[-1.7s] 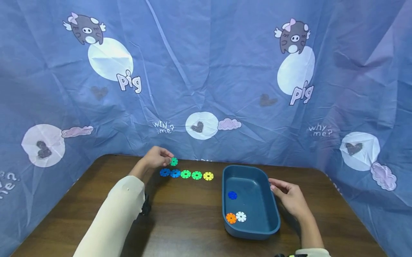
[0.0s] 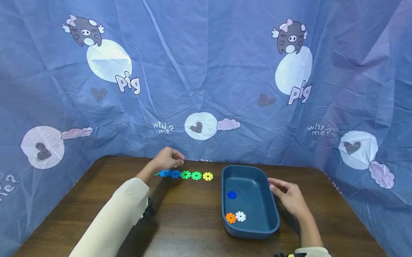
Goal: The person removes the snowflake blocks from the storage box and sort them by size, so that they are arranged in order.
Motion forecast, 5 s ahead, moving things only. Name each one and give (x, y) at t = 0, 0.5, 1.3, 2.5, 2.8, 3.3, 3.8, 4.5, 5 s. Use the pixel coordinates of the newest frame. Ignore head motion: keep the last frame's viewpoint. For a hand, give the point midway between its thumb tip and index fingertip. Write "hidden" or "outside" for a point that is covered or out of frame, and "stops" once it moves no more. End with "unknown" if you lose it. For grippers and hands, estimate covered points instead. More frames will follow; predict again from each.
white snowflake block: (241, 216) (241, 216) (241, 216) (254, 214) (254, 213) (252, 200) (226, 167) (175, 154) (153, 159)
left hand: (183, 160) (222, 178) (239, 210) (252, 209) (251, 210) (249, 194) (223, 163) (174, 150) (152, 157)

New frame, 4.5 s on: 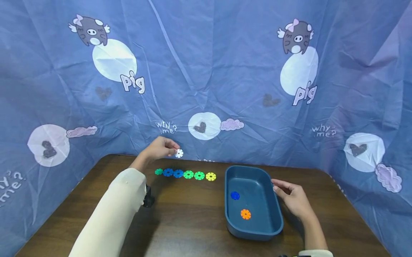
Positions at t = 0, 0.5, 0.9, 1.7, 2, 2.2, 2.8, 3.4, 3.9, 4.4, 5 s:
white snowflake block: (179, 153) (157, 159) (149, 168) (151, 171) stops
orange snowflake block: (245, 214) (245, 214) (245, 214) (245, 214) (245, 214) (245, 214) (245, 214) (245, 214) (252, 214) (253, 212) (253, 207)
left hand: (177, 149) (156, 156) (148, 165) (148, 166) (160, 158) (174, 155) (217, 167) (245, 202) (247, 212) (247, 211) (248, 201)

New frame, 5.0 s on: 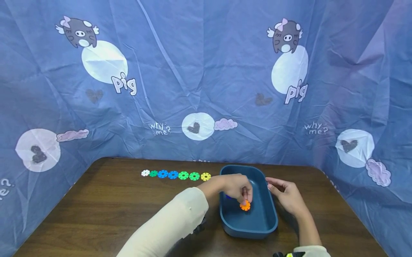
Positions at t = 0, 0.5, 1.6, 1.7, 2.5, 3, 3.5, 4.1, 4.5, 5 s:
orange snowflake block: (245, 206) (227, 178) (153, 169) (149, 168) (136, 170) stops
left hand: (243, 199) (224, 174) (153, 166) (149, 165) (136, 167) (136, 169) (161, 156) (207, 158) (228, 174) (235, 188)

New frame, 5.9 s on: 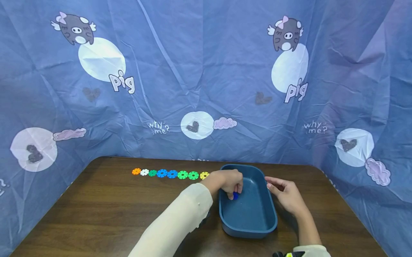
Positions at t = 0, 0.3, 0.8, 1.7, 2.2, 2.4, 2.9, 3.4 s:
dark blue snowflake block: (235, 195) (236, 196) (243, 196) (205, 159) (172, 151) (161, 152) (135, 160) (128, 170)
left hand: (232, 193) (233, 194) (238, 189) (200, 156) (168, 150) (158, 151) (134, 159) (127, 168)

